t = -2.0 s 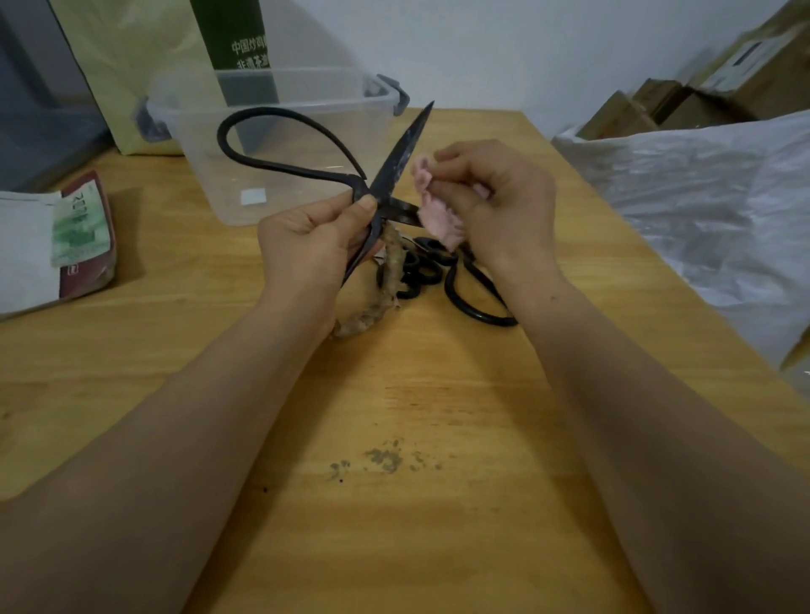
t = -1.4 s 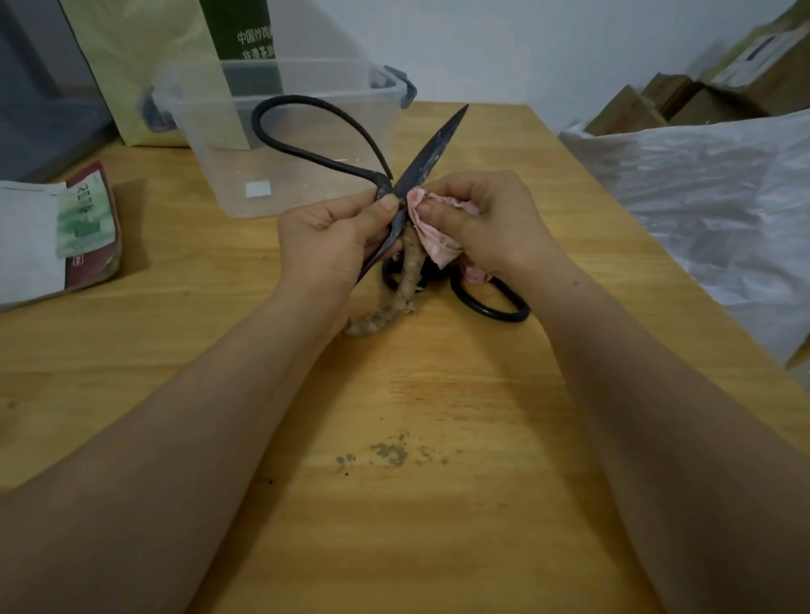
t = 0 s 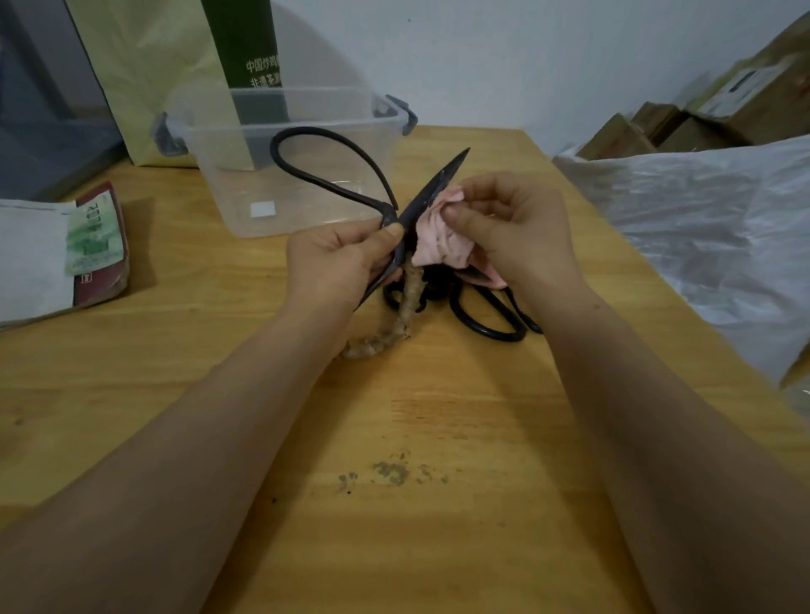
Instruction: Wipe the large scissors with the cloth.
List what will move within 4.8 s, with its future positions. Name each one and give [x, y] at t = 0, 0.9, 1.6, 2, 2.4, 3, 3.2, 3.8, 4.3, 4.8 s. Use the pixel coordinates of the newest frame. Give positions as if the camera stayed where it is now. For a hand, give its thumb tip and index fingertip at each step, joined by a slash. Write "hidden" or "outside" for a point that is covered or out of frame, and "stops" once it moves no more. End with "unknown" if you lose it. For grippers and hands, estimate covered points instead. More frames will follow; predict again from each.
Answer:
large black scissors with wrapped handle: [402, 229] [407, 227] [416, 227] [413, 230] [421, 229] [421, 235] [426, 232] [435, 242] [424, 241] [433, 240]
pink cloth: [444, 235] [452, 250] [452, 252] [444, 240] [456, 232] [458, 244] [465, 243] [482, 243] [462, 255] [469, 240]
left hand: [398, 232]/[405, 220] [400, 231]/[406, 216] [411, 233]/[421, 220] [415, 232]/[423, 219] [415, 233]/[427, 219] [418, 236]/[425, 217] [420, 232]/[426, 215] [427, 240]/[434, 231] [419, 242]/[428, 240] [425, 241]/[437, 243]
right hand: [449, 213]/[446, 197] [429, 221]/[429, 229] [443, 270]/[419, 234] [425, 237]/[421, 233] [439, 216]/[440, 215] [428, 228]/[433, 238] [438, 207]/[441, 223] [455, 199]/[468, 214] [430, 227]/[439, 237] [452, 194]/[457, 227]

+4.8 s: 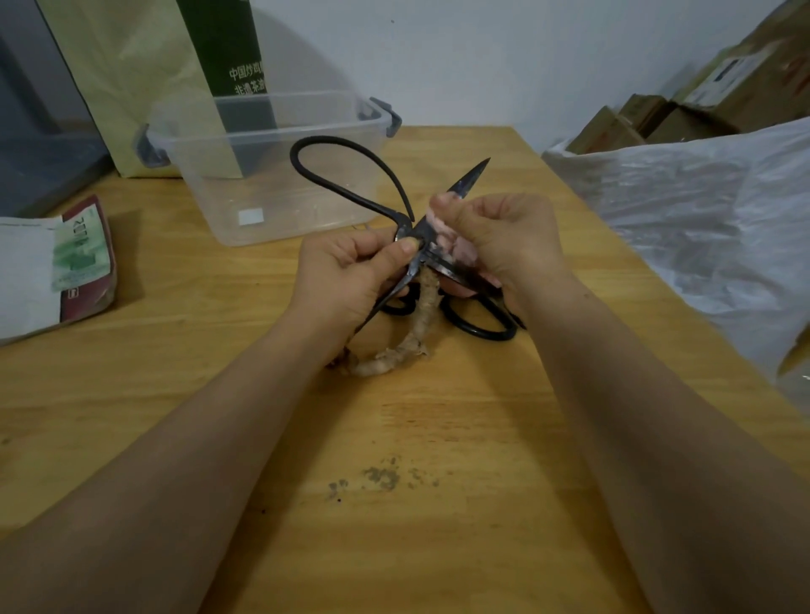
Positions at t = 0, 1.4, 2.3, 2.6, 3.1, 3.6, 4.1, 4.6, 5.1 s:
pink cloth: [453, 241] [456, 251] [459, 248] [459, 252] [460, 249] [465, 249] [458, 258] [466, 248] [454, 247]
left hand: [409, 243]/[421, 244] [405, 257]/[416, 263] [409, 257]/[419, 261] [409, 259]/[415, 260] [408, 259]/[412, 257] [408, 259]/[412, 254] [401, 254]/[412, 254] stops
right hand: [434, 195]/[441, 228] [435, 207]/[450, 234] [442, 197]/[455, 231] [450, 199]/[455, 242] [450, 193]/[458, 224] [448, 195]/[463, 227] [419, 242]/[418, 254] [456, 212]/[455, 217] [442, 215]/[442, 221]

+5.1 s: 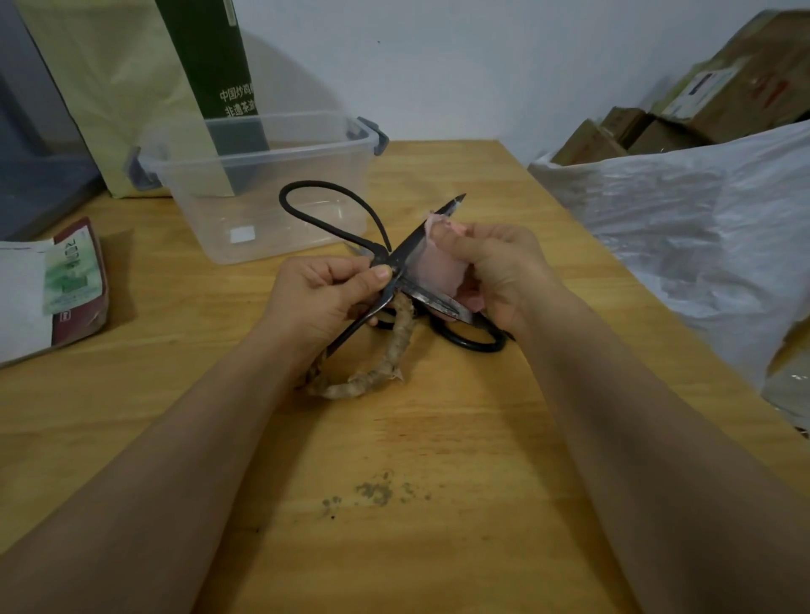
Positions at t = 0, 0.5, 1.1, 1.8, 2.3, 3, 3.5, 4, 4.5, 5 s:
large black scissors with wrapped handle: [395, 270] [404, 276] [408, 280] [388, 266] [389, 264] [401, 275] [403, 274] [386, 269] [377, 268] [378, 263]
pink cloth: [442, 262] [456, 262] [462, 263] [449, 256] [439, 251] [451, 252] [443, 250] [462, 253] [394, 263] [415, 272]
left hand: [389, 274]/[400, 276] [396, 280]/[406, 281] [400, 286]/[409, 283] [380, 270]/[389, 268] [379, 268]/[391, 262] [394, 280]/[403, 278] [396, 280]/[405, 281] [378, 271]/[386, 274] [372, 268]/[383, 277] [369, 263]/[383, 267]
right hand: [429, 232]/[430, 237] [447, 221]/[451, 231] [465, 212]/[467, 228] [472, 219]/[465, 214] [443, 217]/[434, 215] [454, 221]/[474, 204] [437, 222]/[441, 218] [473, 214]/[488, 202] [383, 260]/[375, 248] [405, 243]/[402, 240]

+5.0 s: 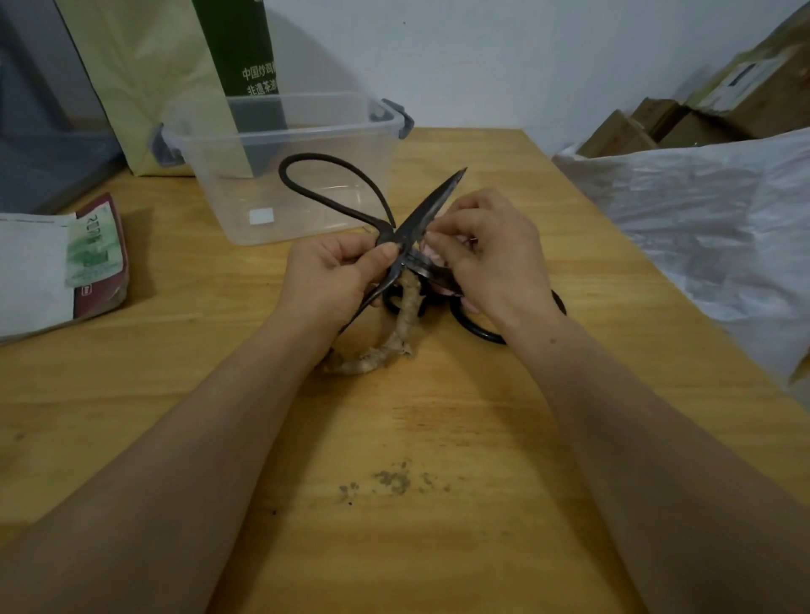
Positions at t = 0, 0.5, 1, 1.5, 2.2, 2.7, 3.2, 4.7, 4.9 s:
large black scissors with wrapped handle: [401, 248] [399, 253] [403, 252] [411, 253] [412, 250] [414, 248] [418, 251] stops
pink cloth: [438, 260] [422, 242] [422, 242] [470, 247] [453, 253] [442, 251] [445, 258] [448, 234] [470, 242]
left hand: [392, 248]/[407, 252] [389, 250]/[399, 262] [394, 250]/[403, 260] [401, 251]/[414, 256] [399, 247]/[414, 246] [401, 248]/[416, 244] [406, 250]/[421, 240] [411, 254]/[427, 253] [412, 255]/[424, 250]
right hand: [430, 229]/[426, 226] [412, 238]/[408, 230] [413, 233]/[411, 227] [486, 201]/[478, 196] [433, 223]/[435, 226] [424, 225]/[425, 220] [427, 227]/[432, 229] [436, 223]/[444, 219] [459, 203]/[478, 198]

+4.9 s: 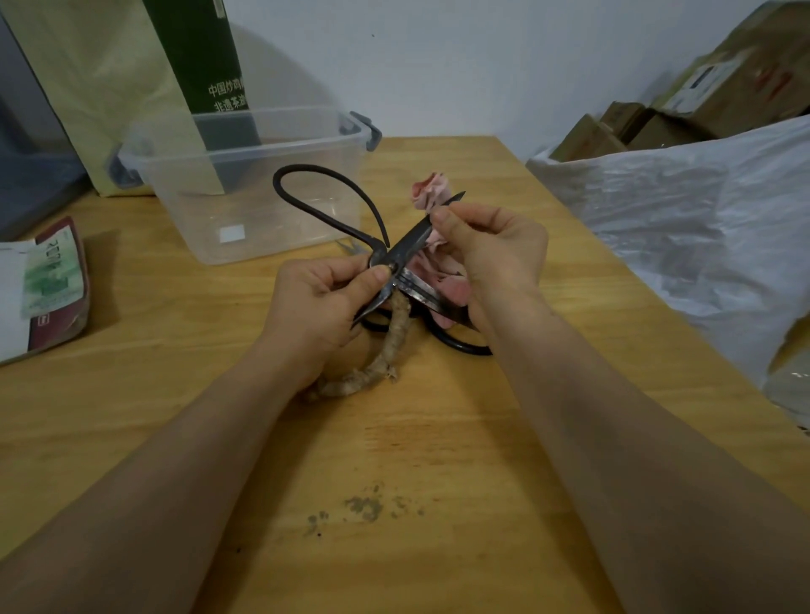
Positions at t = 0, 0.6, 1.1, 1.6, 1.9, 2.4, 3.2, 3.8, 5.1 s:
large black scissors with wrapped handle: [394, 266] [395, 267] [394, 264] [401, 266] [396, 267] [398, 270] [406, 273] [406, 275] [299, 200]
pink cloth: [440, 253] [416, 249] [416, 248] [424, 239] [414, 245] [414, 246] [433, 235] [434, 236] [409, 251]
left hand: [381, 270]/[393, 264] [383, 271]/[395, 261] [381, 269]/[394, 261] [385, 271]/[400, 270] [383, 273]/[397, 274] [385, 273]/[397, 276] [391, 274]/[402, 276] [394, 279]/[407, 270] [300, 209]/[299, 193]
right hand: [427, 215]/[445, 209] [419, 255]/[406, 247] [417, 260]/[406, 247] [424, 233]/[428, 236] [406, 254]/[409, 250] [408, 251]/[408, 250] [429, 231]/[435, 233] [425, 232]/[435, 237] [417, 253]/[410, 243]

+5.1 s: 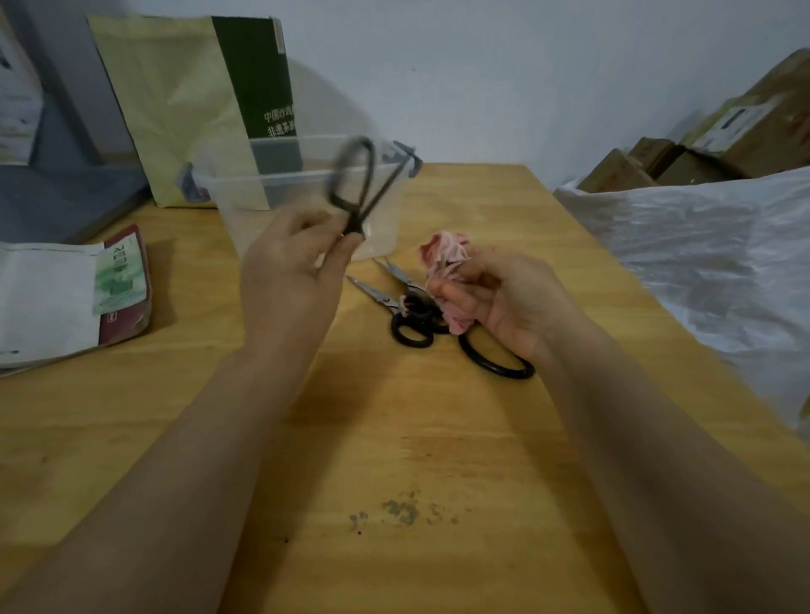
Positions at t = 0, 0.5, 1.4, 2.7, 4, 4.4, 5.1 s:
large black scissors with wrapped handle: [353, 222] [390, 257] [370, 261] [412, 300] stops
pink cloth: [448, 272] [441, 289] [460, 286] [430, 281] [437, 283] [429, 280] [436, 286]
left hand: [354, 231]/[353, 215] [370, 280]/[379, 242] [382, 270]/[374, 259] [421, 319]/[409, 299] [426, 325]/[418, 301] [427, 325]/[425, 303] [420, 322]/[420, 301]
right hand: [455, 275]/[449, 265] [430, 277]/[428, 284] [474, 262]/[473, 275] [424, 289]/[421, 289] [436, 300]/[427, 297] [423, 297]/[411, 288] [435, 310]/[425, 305]

